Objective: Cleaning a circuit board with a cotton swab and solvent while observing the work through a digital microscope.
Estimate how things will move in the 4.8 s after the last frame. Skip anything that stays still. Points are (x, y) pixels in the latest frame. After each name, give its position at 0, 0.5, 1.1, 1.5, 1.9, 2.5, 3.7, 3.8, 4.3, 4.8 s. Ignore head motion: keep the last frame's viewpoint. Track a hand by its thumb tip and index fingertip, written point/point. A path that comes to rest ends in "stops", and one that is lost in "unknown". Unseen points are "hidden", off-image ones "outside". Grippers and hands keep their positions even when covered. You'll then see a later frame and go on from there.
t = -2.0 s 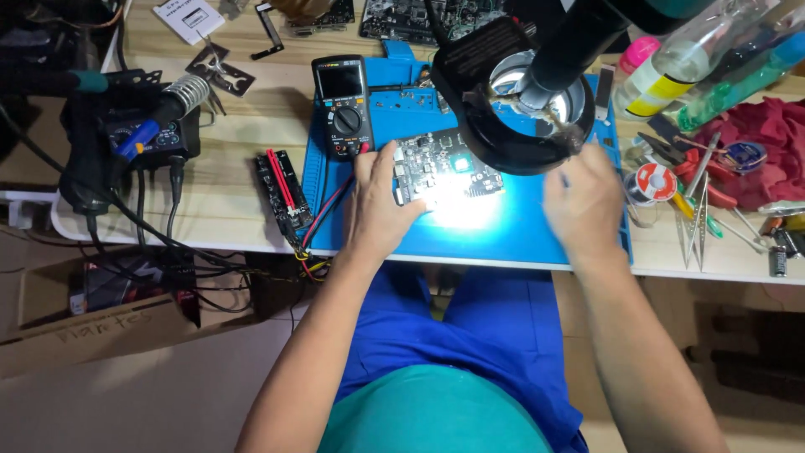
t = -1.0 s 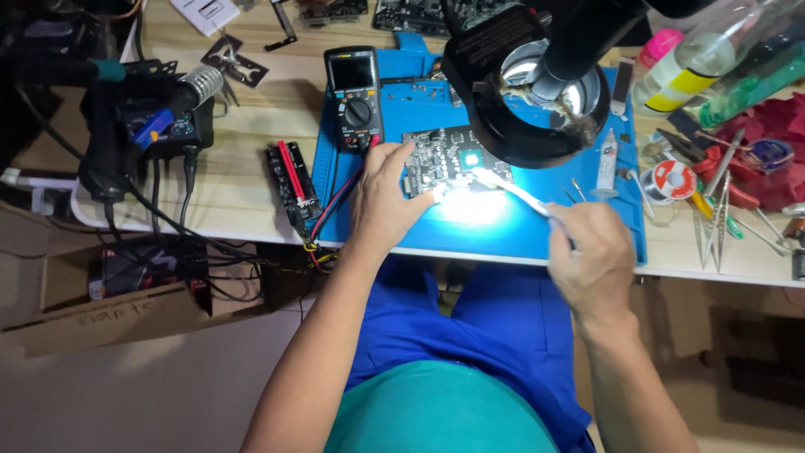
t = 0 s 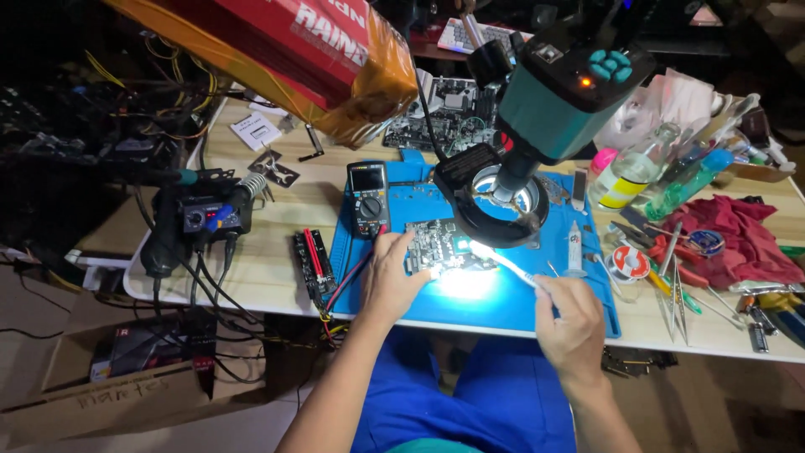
white and blue toothbrush: (516, 269) (513, 275) (508, 281) (516, 281) (512, 275) (501, 280) (517, 276) (509, 277) (513, 281) (525, 292)
right hand: (544, 289)/(537, 277) (545, 292)/(531, 280) (538, 296)/(524, 283) (547, 294)/(533, 283) (542, 291)/(529, 281) (530, 300)/(519, 288) (546, 296)/(538, 281) (538, 297)/(528, 282) (543, 294)/(530, 285) (555, 311)/(549, 296)

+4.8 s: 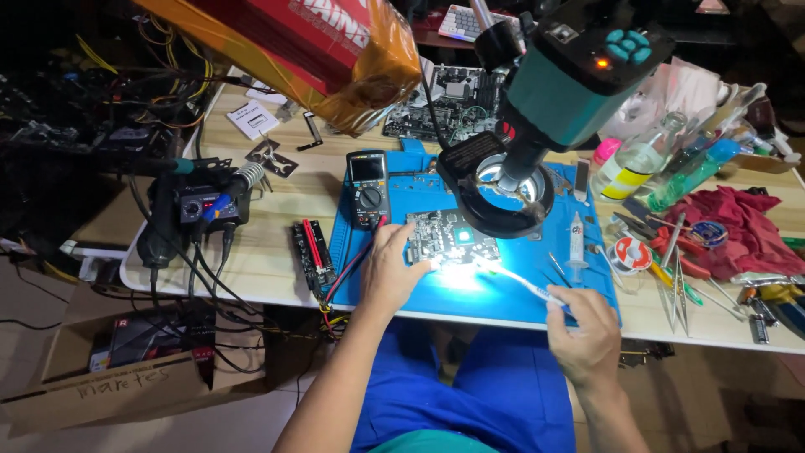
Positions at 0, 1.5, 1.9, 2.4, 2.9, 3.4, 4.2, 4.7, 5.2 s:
white and blue toothbrush: (526, 284) (523, 279) (508, 279) (501, 280) (500, 282) (500, 282) (488, 276) (499, 271) (501, 267)
right hand: (555, 303)/(550, 288) (551, 298)/(547, 288) (530, 297)/(528, 286) (528, 297)/(524, 287) (527, 298)/(522, 289) (527, 298)/(521, 288) (512, 292)/(507, 286) (524, 292)/(519, 283) (528, 289)/(521, 278)

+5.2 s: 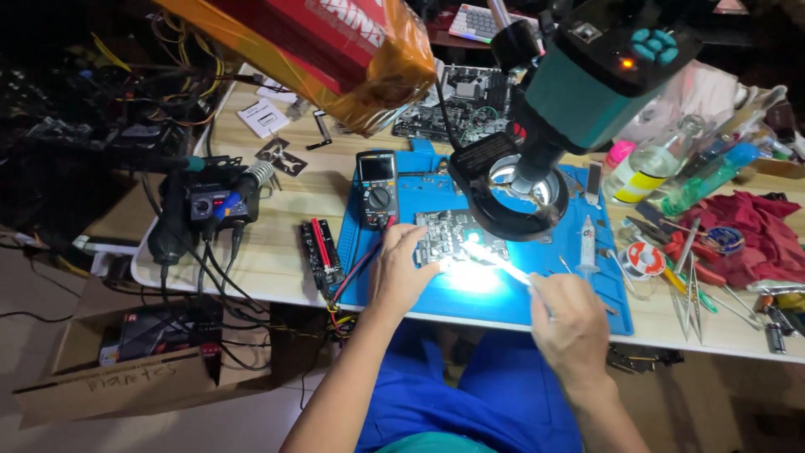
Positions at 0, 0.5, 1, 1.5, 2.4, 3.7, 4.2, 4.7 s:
white and blue toothbrush: (511, 269) (514, 280) (527, 274) (507, 279) (523, 273) (499, 279) (513, 279) (497, 280)
right hand: (538, 292)/(531, 280) (540, 298)/(534, 289) (551, 298)/(545, 287) (534, 300)/(529, 290) (550, 297)/(543, 286) (523, 298)/(518, 291) (535, 299)/(530, 292) (519, 297)/(519, 296)

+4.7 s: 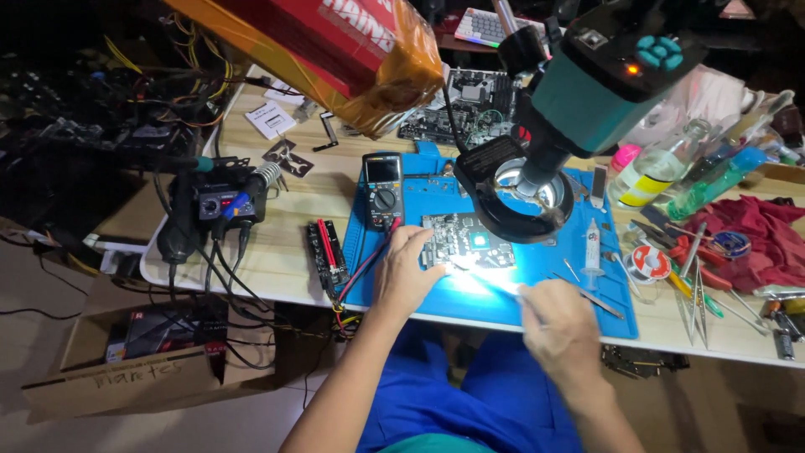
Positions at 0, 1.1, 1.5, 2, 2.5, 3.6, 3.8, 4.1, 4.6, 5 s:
white and blue toothbrush: (501, 282) (515, 361) (509, 365) (531, 297) (507, 294) (503, 296) (548, 297) (619, 275) (591, 268) (619, 240)
right hand: (522, 299)/(522, 299) (536, 383)/(529, 364) (528, 386)/(519, 377) (554, 325)/(546, 310) (533, 319)/(521, 306) (537, 323)/(522, 310) (579, 328)/(566, 309) (648, 332)/(627, 310) (585, 290)/(589, 275) (620, 273)/(623, 267)

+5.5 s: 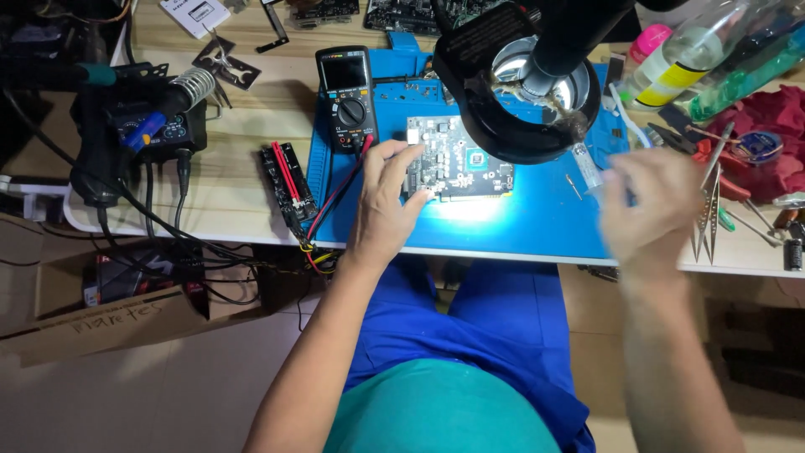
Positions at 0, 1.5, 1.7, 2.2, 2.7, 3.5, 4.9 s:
black circuit board: (459, 159) (485, 156) (483, 156) (467, 162) (457, 173) (467, 178) (446, 194)
white and blue toothbrush: (633, 127) (620, 148) (620, 148) (620, 148) (620, 148) (620, 148) (624, 141)
left hand: (424, 193)/(421, 147) (474, 150)/(455, 154) (462, 150)/(459, 148) (351, 130)/(427, 129) (418, 162)/(415, 139) (436, 173)/(427, 148) (412, 146)/(405, 133)
right hand: (608, 169)/(610, 163) (526, 169)/(528, 163) (526, 165)/(527, 159) (512, 179)/(518, 175) (537, 180)/(524, 149) (523, 172)/(516, 162) (617, 181)/(625, 171)

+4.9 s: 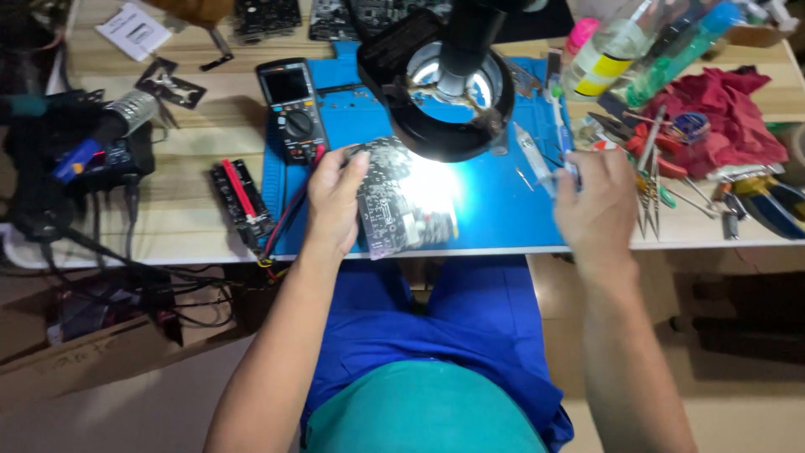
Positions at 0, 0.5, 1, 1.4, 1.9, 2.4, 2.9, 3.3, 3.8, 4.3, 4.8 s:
white and blue toothbrush: (562, 132) (562, 134) (584, 115) (494, 214) (472, 232) (476, 218) (464, 236) (544, 141) (546, 164) stops
left hand: (363, 153)/(356, 141) (391, 143)/(390, 140) (380, 171)/(384, 132) (382, 171)/(388, 137) (387, 172)/(391, 142) (387, 172)/(391, 141) (388, 171)/(392, 141) (382, 172)/(389, 137) (386, 174)/(392, 144) (364, 164)/(363, 122) (368, 163)/(363, 117)
right hand: (562, 170)/(569, 161) (578, 172)/(581, 141) (609, 162)/(613, 140) (522, 237)/(510, 214) (502, 256)/(487, 241) (509, 246)/(490, 230) (500, 251)/(484, 236) (566, 174)/(556, 147) (468, 184)/(458, 159) (441, 211)/(448, 178) (448, 208)/(460, 170)

